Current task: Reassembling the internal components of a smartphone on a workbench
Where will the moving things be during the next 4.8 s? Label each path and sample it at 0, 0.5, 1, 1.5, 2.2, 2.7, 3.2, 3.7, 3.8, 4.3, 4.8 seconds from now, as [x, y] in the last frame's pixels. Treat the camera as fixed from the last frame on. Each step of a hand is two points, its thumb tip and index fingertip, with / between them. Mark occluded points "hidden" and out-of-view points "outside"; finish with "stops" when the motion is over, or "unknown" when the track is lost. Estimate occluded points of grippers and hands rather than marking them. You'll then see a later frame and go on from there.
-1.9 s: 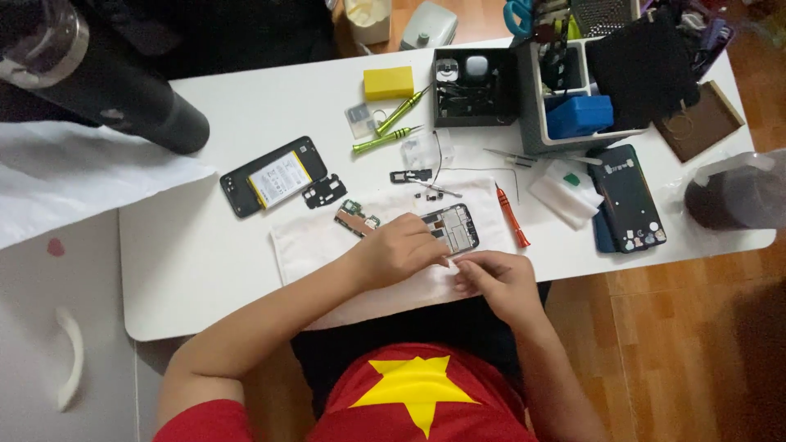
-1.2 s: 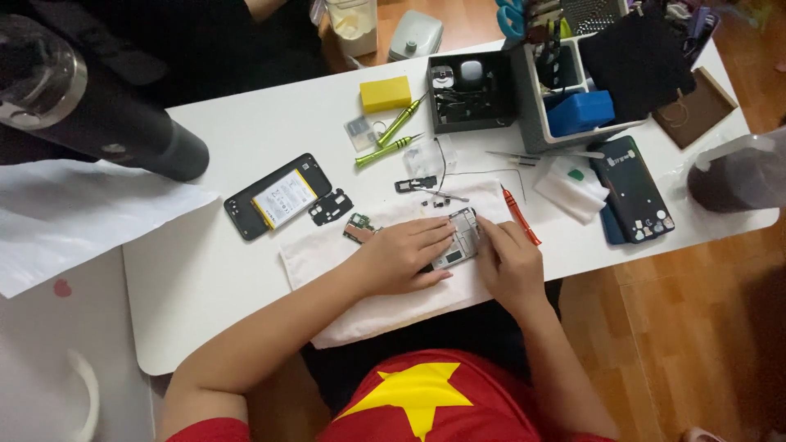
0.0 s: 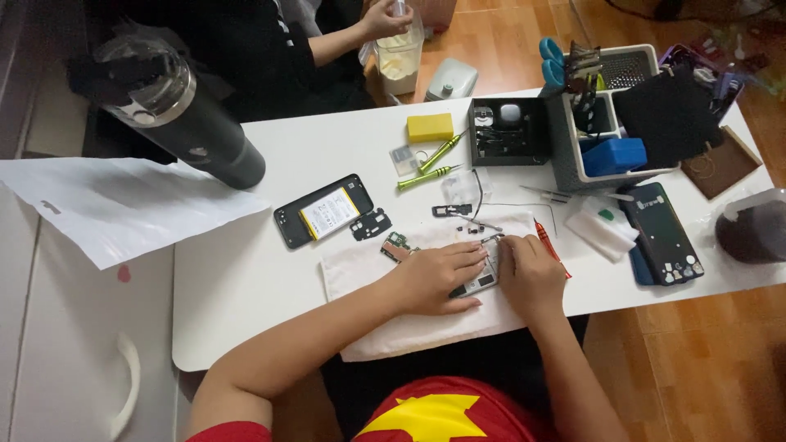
small white cotton swab: [496, 239] [497, 240] hidden hidden hidden hidden [499, 254] [498, 256] [498, 258] [498, 265] [503, 263]
right hand: [507, 241]/[504, 244] [505, 241]/[505, 245] [496, 247]/[496, 249] [505, 250]/[504, 253] [509, 255]/[505, 259] [506, 250]/[504, 253] [511, 253]/[505, 258] [510, 261]/[503, 265] [509, 263]/[500, 269] [510, 270]/[501, 271] [516, 274]/[509, 273]

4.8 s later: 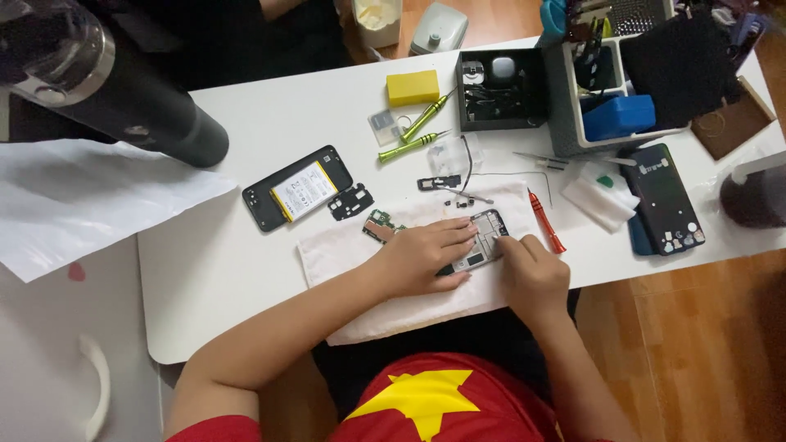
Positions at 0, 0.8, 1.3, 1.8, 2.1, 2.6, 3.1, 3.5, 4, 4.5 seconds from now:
small white cotton swab: [495, 237] [492, 234] [487, 241] hidden hidden hidden [504, 247] [509, 245] stops
right hand: [508, 248]/[501, 247] [515, 240]/[503, 250] [517, 256]/[492, 244] [510, 260]/[502, 260] [512, 248]/[501, 245] [519, 246]/[507, 243] [522, 255]/[512, 252] [527, 253]/[516, 252] [527, 252]/[515, 251] [525, 245]/[515, 245]

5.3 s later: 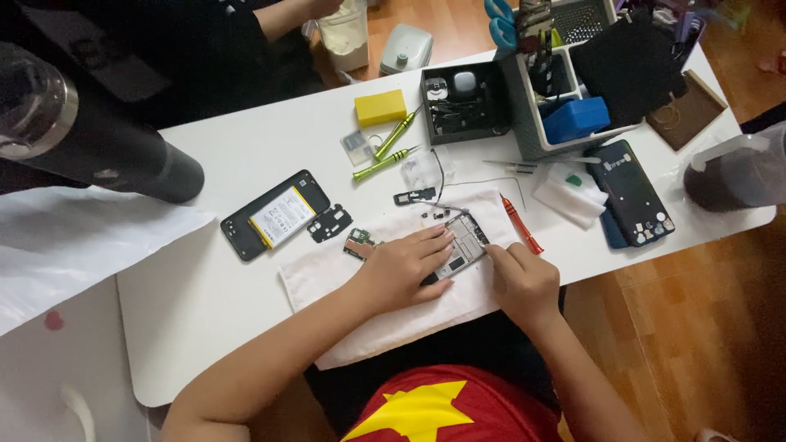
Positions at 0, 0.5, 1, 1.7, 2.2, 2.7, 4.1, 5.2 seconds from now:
small white cotton swab: [485, 248] [485, 251] [486, 252] [513, 235] [505, 227] [495, 231] [485, 231] [479, 221]
right hand: [499, 252]/[489, 249] [501, 254]/[492, 256] [502, 257]/[492, 256] [524, 241]/[524, 235] [511, 226]/[501, 228] [501, 221]/[498, 224] [491, 225]/[488, 234] [486, 215]/[480, 223]

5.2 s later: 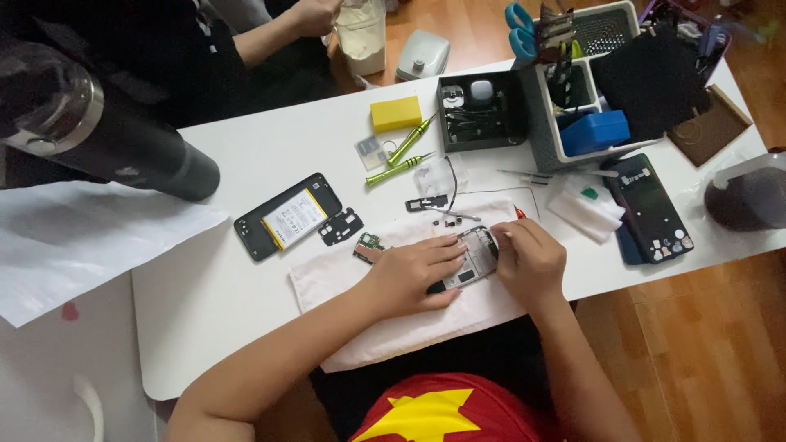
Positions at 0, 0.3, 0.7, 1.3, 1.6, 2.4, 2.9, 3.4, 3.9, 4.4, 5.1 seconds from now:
smartphone chassis with exposed silver midframe: [462, 262] [464, 262] [465, 261] [465, 261] [464, 257] [471, 261] stops
small white cotton swab: [491, 231] [500, 245] [504, 263] [501, 263] [497, 267] [514, 253] stops
left hand: [461, 289]/[462, 264] [462, 289]/[463, 264] [461, 290]/[462, 263] [466, 296]/[465, 260] [466, 290]/[469, 261] [439, 309]/[479, 259] [463, 326]/[484, 260] [468, 320]/[484, 259] [468, 324]/[484, 251] [470, 321]/[479, 247] [470, 318]/[477, 238]
right hand: [498, 224]/[492, 232] [508, 243]/[502, 248] [513, 257]/[506, 265] [507, 258]/[500, 265] [500, 262]/[493, 265] [513, 249]/[510, 252] stops

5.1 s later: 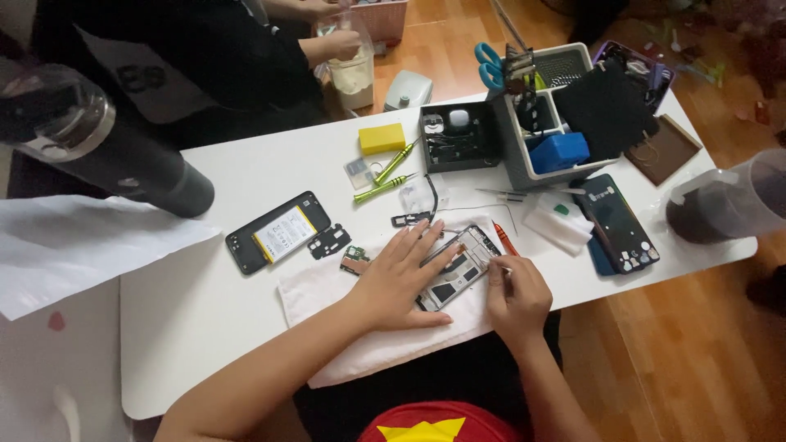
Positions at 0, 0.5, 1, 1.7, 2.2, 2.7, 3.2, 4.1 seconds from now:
small white cotton swab: [497, 265] [497, 274] [491, 274] [460, 267] [463, 262] [463, 246] [433, 270] [461, 260]
left hand: [453, 326]/[458, 249] [433, 316]/[451, 250] [441, 320]/[439, 256] [440, 317]/[424, 264] stops
right hand: [494, 259]/[491, 261] [484, 266]/[487, 267] [483, 270]/[481, 265] [462, 267]/[458, 269] [471, 257]/[465, 262] [472, 250]/[465, 255] [444, 267]/[439, 274] [469, 262]/[468, 269]

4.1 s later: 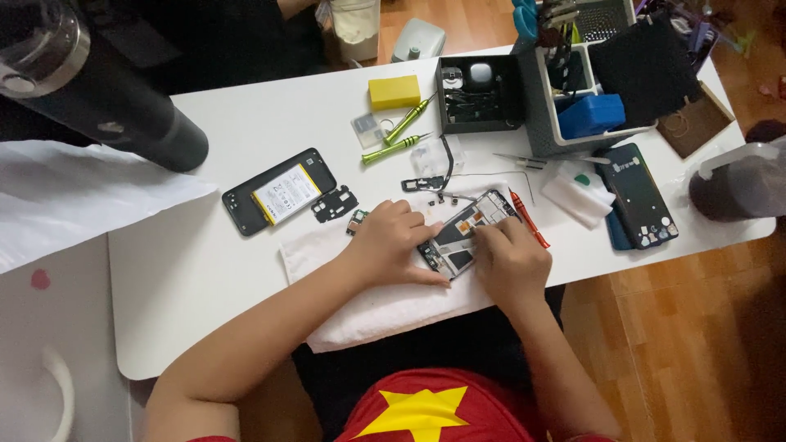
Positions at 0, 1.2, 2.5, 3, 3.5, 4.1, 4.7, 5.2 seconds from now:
small white cotton swab: [473, 228] [467, 255] hidden hidden [496, 234] [495, 235] [486, 230] [484, 244]
right hand: [482, 231]/[480, 238] [481, 257]/[472, 263] [481, 281]/[482, 286] [495, 257]/[496, 255] [503, 234]/[502, 238] [505, 233]/[510, 240] [496, 233]/[499, 238] [494, 247]/[500, 247]

